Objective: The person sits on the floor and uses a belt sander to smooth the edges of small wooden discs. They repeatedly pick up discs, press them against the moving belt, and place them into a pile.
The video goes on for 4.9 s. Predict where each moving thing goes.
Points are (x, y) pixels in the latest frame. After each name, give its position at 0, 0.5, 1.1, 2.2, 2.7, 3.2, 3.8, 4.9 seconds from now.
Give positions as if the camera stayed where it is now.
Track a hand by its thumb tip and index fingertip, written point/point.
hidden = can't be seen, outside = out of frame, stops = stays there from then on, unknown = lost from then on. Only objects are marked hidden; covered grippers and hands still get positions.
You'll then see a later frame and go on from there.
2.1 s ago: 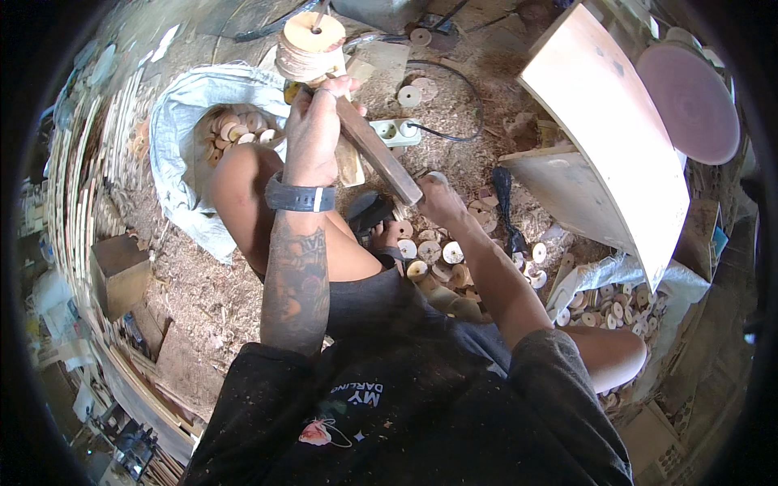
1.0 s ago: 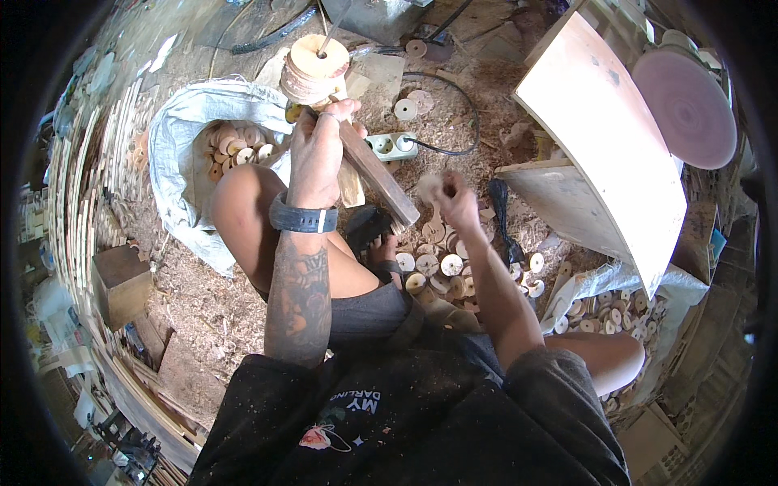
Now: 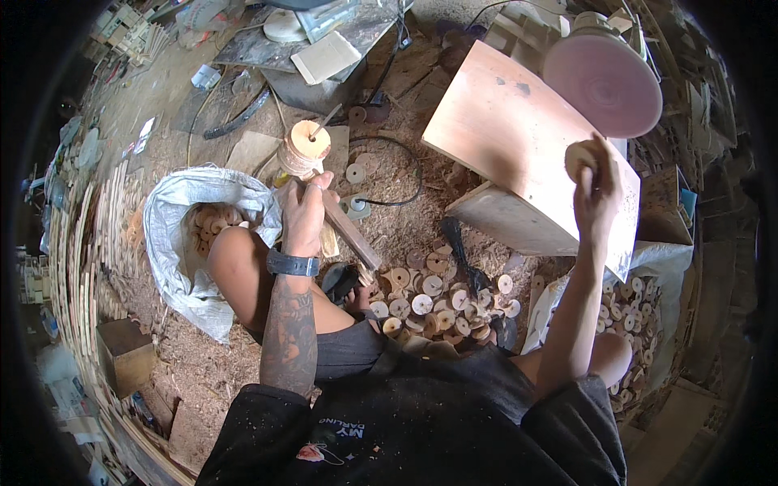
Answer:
dark wooden handle with yellow screwdriver spindle: (343, 226) (377, 231) (442, 267) (460, 283) (525, 293) (497, 249) (546, 198) (580, 153)
pale wooden stick: (328, 239) (359, 245) hidden hidden (544, 237) (597, 243) (612, 210) (624, 151)
stack of wooden discs: (305, 148) (359, 147) (465, 182) (480, 197) (558, 187) (557, 165) (599, 147) (608, 123)
handful of wooden discs: (581, 160) (557, 167) (574, 206) (564, 204) hidden hidden hidden hidden
left hand: (324, 176)/(324, 171) (372, 178)/(370, 173) (456, 214)/(435, 194) (466, 229)/(457, 212) (554, 225)/(560, 220) (524, 179)/(517, 182) (570, 171)/(561, 160) (595, 143)/(579, 139)
right hand: (580, 163)/(591, 133) (551, 171)/(564, 146) (556, 223)/(605, 197) (568, 224)/(577, 203) (525, 249)/(539, 219) (618, 252)/(590, 213) (625, 208)/(604, 195) (617, 159)/(617, 163)

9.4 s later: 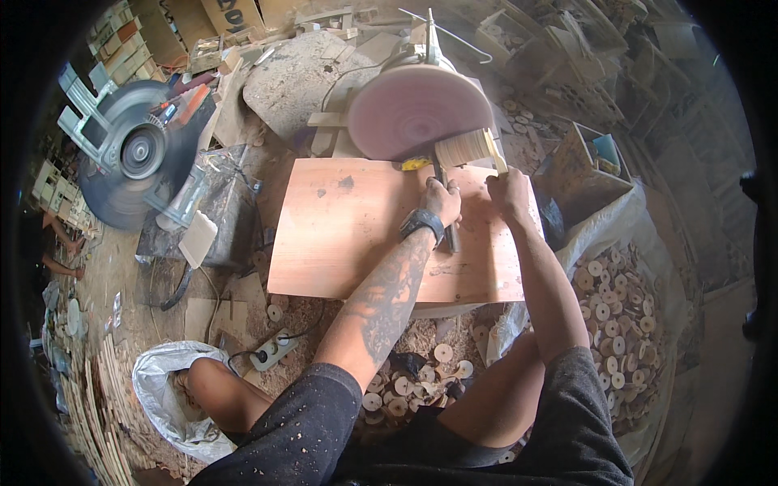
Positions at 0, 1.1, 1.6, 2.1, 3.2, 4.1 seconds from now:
dark wooden handle with yellow screwdriver spindle: (444, 199) (444, 199) (445, 199) (445, 199) (444, 198) (176, 375)
pale wooden stick: (498, 160) (499, 161) (500, 161) (500, 161) (499, 160) (239, 265)
stack of wooden discs: (463, 148) (464, 149) (465, 148) (464, 148) (464, 148) (178, 293)
left hand: (455, 180)/(442, 190) (455, 180)/(443, 190) (455, 180)/(443, 190) (456, 180)/(443, 190) (455, 180)/(443, 190) (150, 335)/(166, 333)
right hand: (493, 179)/(499, 180) (492, 181)/(499, 181) (492, 181)/(499, 181) (492, 181)/(498, 179) (493, 180)/(499, 180) (225, 282)/(235, 286)

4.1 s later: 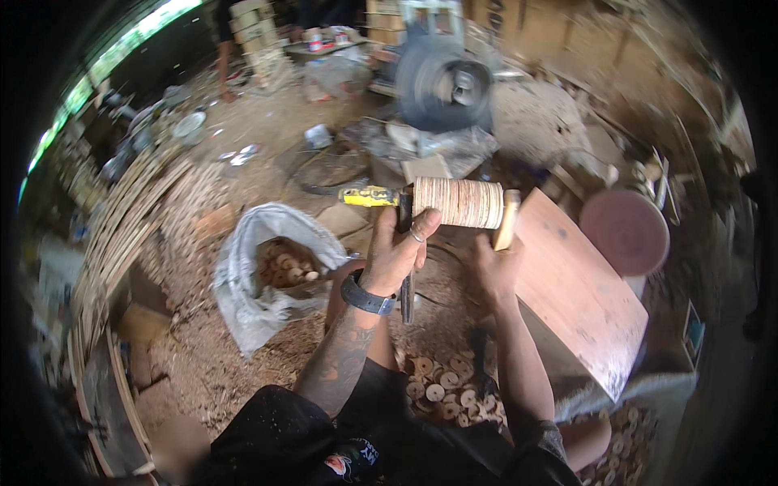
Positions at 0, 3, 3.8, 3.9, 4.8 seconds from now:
dark wooden handle with yellow screwdriver spindle: (406, 253) hidden (343, 340) (354, 339) (439, 369)
pale wooden stick: (506, 227) (525, 371) (462, 401) (460, 391) (452, 355)
right hand: (483, 228)/(486, 236) (544, 389)/(534, 378) (573, 378)/(551, 359) (574, 377)/(551, 357) (458, 376)/(464, 363)

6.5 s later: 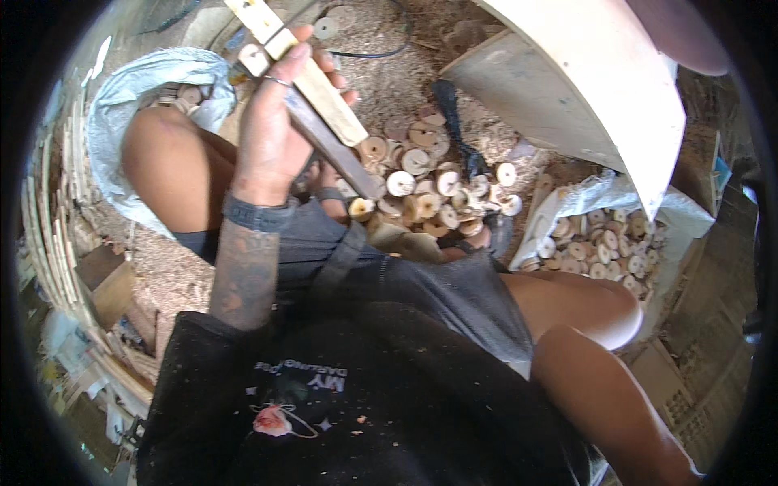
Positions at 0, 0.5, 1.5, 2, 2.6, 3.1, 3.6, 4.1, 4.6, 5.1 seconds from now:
dark wooden handle with yellow screwdriver spindle: (322, 140) (257, 99) (204, 42) (169, 85) (111, 159) (96, 225) (102, 282) (87, 304) (89, 370) (75, 354)
pale wooden stick: (301, 70) (244, 45) (209, 11) (152, 41) (82, 115) (53, 179) (48, 245) (51, 281) (56, 354) (54, 342)
white power strip: (299, 70) (299, 70) (299, 70) (296, 62) (283, 38) stops
whitish wooden disc: (326, 28) (326, 28) (355, 16) (307, 85) (317, 75) (314, 101) (271, 142) hidden hidden hidden
pale wooden disc: hidden hidden hidden hidden (292, 119) (292, 119) (272, 146) hidden hidden hidden
tan wooden disc: hidden hidden hidden hidden (240, 163) (240, 163) (240, 163) (240, 163) (224, 180) (240, 174)
left hand: (291, 55)/(315, 35) (203, 11)/outside outside (111, 30)/(140, 6) unknown
right hand: (472, 173)/(467, 167) (374, 262)/(364, 266) (345, 38)/(348, 24) (308, 79)/(314, 69) (319, 90)/(315, 76) (313, 103)/(316, 83) (270, 150)/(269, 121) (255, 180)/(250, 158) (236, 178)/(235, 159) (246, 187)/(241, 179)

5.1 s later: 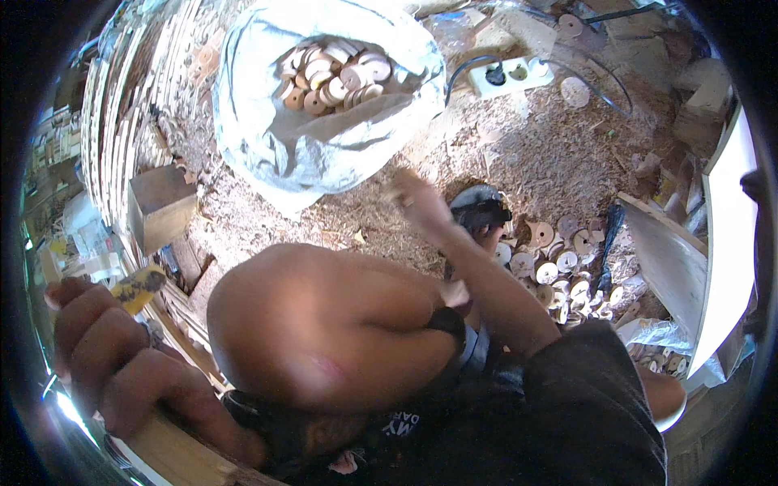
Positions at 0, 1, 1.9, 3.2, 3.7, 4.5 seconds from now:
dark wooden handle with yellow screwdriver spindle: (243, 479) (307, 485) (346, 447) (615, 174) (621, 166) (738, 232)
pale wooden stick: (176, 452) (162, 405) (129, 355) (632, 59) (648, 49) hidden
left hand: (71, 322)/(54, 312) (68, 360)/(49, 279) (80, 366)/(36, 248) (660, 79)/(635, 42) (674, 64)/(660, 68) unknown
right hand: (398, 204)/(392, 190) (401, 199)/(420, 169) (565, 204)/(580, 182) (725, 236)/(739, 232) (722, 220)/(731, 217) (727, 228)/(738, 212)

